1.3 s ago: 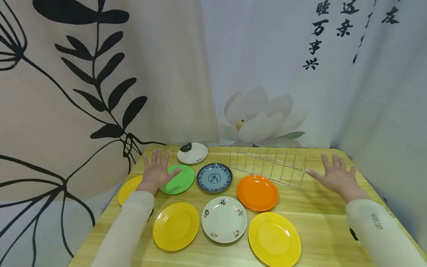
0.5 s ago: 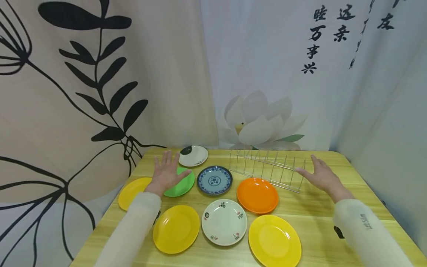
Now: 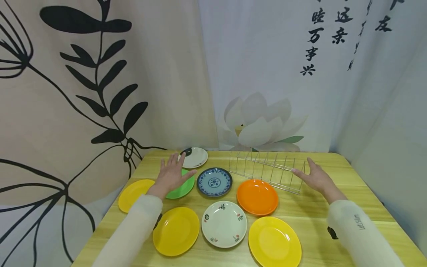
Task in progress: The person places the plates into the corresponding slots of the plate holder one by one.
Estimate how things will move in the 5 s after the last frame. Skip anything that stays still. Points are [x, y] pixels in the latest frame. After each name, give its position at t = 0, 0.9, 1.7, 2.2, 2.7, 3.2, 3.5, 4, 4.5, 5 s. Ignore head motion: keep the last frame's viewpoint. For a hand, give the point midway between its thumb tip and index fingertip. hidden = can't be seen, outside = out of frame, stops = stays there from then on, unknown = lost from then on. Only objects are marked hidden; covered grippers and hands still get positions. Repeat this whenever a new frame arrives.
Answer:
left hand: [186, 162] [177, 163] [141, 163] [121, 175] [114, 186] unknown

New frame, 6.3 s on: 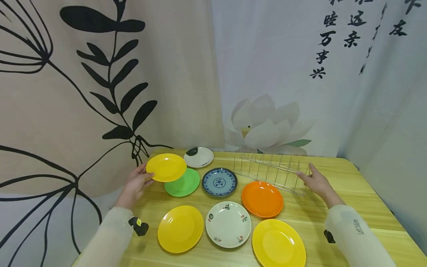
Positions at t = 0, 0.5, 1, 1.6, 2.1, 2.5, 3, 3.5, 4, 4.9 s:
yellow plate: [166, 168] [190, 158] [204, 153] [219, 149] [229, 146] [234, 144] [257, 147] [278, 153] [286, 154] [299, 161]
left hand: [147, 168] [172, 156] [186, 150] [203, 145] [213, 140] [220, 137] [241, 138] [263, 143] [272, 143] [290, 149]

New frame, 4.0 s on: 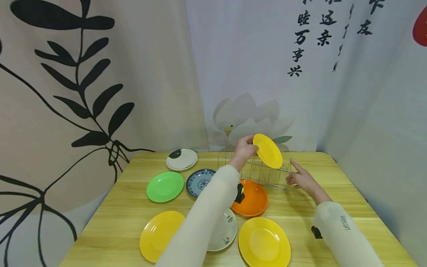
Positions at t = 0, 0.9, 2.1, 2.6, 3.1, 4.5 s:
yellow plate: [268, 151] [280, 158] [282, 167] stops
left hand: [254, 142] [271, 147] [240, 146] [199, 152] [170, 169] [147, 213]

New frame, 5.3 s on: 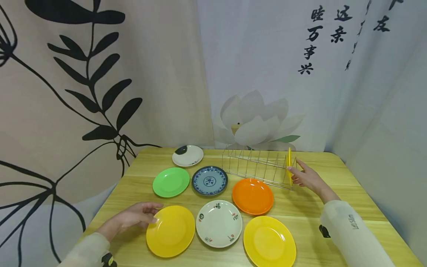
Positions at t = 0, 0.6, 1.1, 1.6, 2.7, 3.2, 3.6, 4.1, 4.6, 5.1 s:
yellow plate: [171, 231] [169, 228] [169, 228] [171, 212] [218, 158] [235, 152] [248, 149] [261, 148] [270, 151] [275, 153]
left hand: [156, 212] [157, 211] [157, 210] [155, 198] [200, 151] [218, 144] [231, 141] [246, 139] [257, 140] [265, 142]

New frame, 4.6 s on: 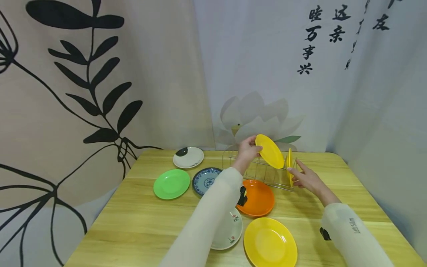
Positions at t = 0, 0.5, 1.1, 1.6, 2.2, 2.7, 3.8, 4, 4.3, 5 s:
yellow plate: [270, 151] [275, 154] [279, 159] [280, 166] stops
left hand: [256, 141] [265, 143] [271, 146] [264, 145] [238, 142] [196, 150] [143, 180] [147, 182] [163, 185] [191, 206]

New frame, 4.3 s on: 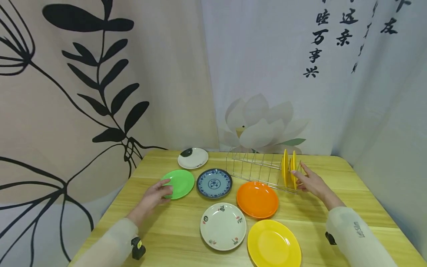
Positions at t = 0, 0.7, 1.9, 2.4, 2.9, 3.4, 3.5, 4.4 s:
white floral plate: [223, 226] [223, 226] [223, 227] [220, 224] [220, 224] [216, 219] [215, 219] [215, 197]
left hand: [168, 185] [195, 206] [203, 215] [203, 211] [203, 209] [200, 202] [200, 202] [198, 181]

